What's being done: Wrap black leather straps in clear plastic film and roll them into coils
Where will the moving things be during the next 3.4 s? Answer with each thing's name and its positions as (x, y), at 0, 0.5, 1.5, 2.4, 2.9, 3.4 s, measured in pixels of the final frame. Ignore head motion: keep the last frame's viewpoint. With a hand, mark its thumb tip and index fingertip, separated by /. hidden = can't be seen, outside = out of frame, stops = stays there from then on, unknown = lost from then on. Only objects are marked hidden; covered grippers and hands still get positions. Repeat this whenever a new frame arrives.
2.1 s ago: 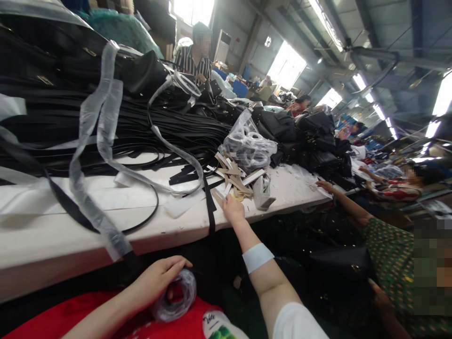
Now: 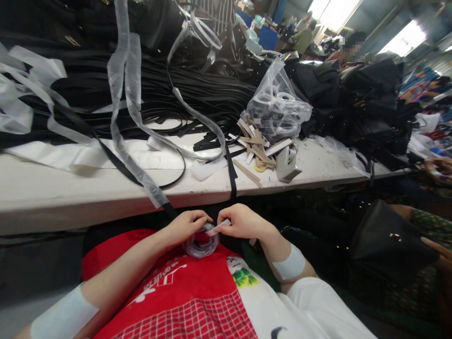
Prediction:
coiled film-wrapped black strap: (201, 242) (206, 245) (206, 243) (220, 223) hidden hidden
small white paper strip: (220, 226) (216, 225) (211, 229) (221, 214) hidden hidden
piece of clear tape: hidden hidden hidden hidden (297, 165) (277, 181)
left hand: (210, 219)/(212, 224) (219, 225)/(213, 232) (214, 232)/(210, 228) (226, 209)/(224, 208) unknown
right hand: (213, 231)/(219, 229) (211, 217)/(214, 228) (210, 227)/(211, 227) (283, 177)/(280, 171) (302, 164)/(297, 169) (277, 183)/(275, 189)

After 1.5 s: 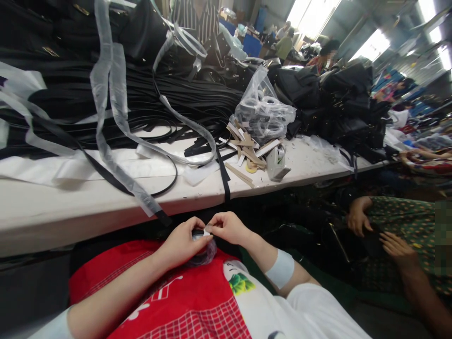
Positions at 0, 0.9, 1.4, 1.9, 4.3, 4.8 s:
coiled film-wrapped black strap: (202, 248) (215, 226) hidden hidden hidden (281, 125)
small white paper strip: (206, 233) (216, 217) hidden hidden hidden (278, 122)
piece of clear tape: hidden hidden (286, 163) (268, 180) hidden hidden
left hand: (210, 235)/(205, 232) (220, 211)/(218, 211) unknown
right hand: (206, 231)/(207, 231) (273, 176)/(270, 170) (290, 163)/(286, 167) (268, 182)/(267, 188) unknown

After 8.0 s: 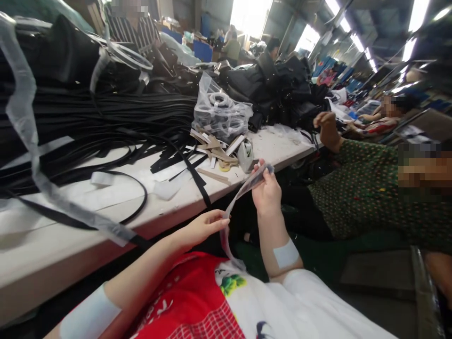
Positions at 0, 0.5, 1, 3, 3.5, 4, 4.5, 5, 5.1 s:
black strap in clear film sleeve: (242, 190) (187, 228) (195, 217) hidden hidden (212, 207) (187, 191) (186, 193) (193, 202)
left hand: (231, 222)/(232, 222) (210, 216)/(215, 232) (184, 231)/(189, 237) unknown
right hand: (264, 168)/(265, 163) (213, 206)/(206, 203) (220, 203)/(225, 208) unknown

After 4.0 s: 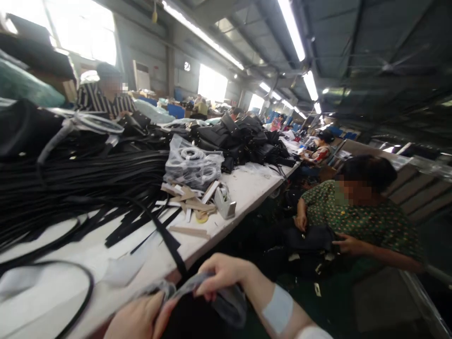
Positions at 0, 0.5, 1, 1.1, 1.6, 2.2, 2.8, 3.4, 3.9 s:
black strap in clear film sleeve: (185, 286) (158, 267) (155, 274) (165, 284) (142, 274) (109, 266) (147, 297) (160, 328) outside
left hand: (177, 295)/(169, 312) (136, 265)/(152, 272) (165, 282)/(151, 284) (169, 291)/(151, 308) (126, 260)/(133, 283) (109, 258)/(125, 256) (140, 279)/(150, 311) (148, 296)/(161, 284) (167, 332)/outside
right hand: (198, 298)/(194, 296) (190, 301)/(186, 283) (200, 291)/(198, 311) (202, 274)/(198, 286) (192, 268)/(189, 276) outside (165, 275)/(162, 266) (163, 327)/(171, 315) outside

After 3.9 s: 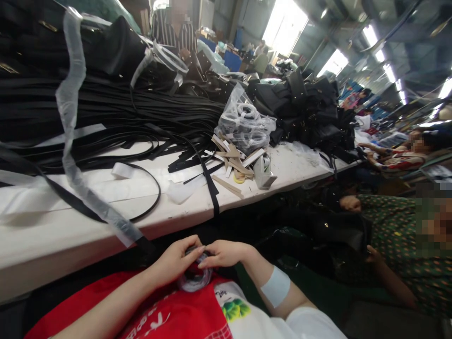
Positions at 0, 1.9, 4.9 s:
black strap in clear film sleeve: (195, 272) (199, 258) (214, 245)
small white paper strip: hidden (202, 255) (211, 239)
left hand: (205, 247)/(203, 256) (205, 242)/(206, 252) (215, 234)/(213, 230)
right hand: (201, 268)/(202, 266) (208, 253)/(208, 249) (268, 189)/(268, 194)

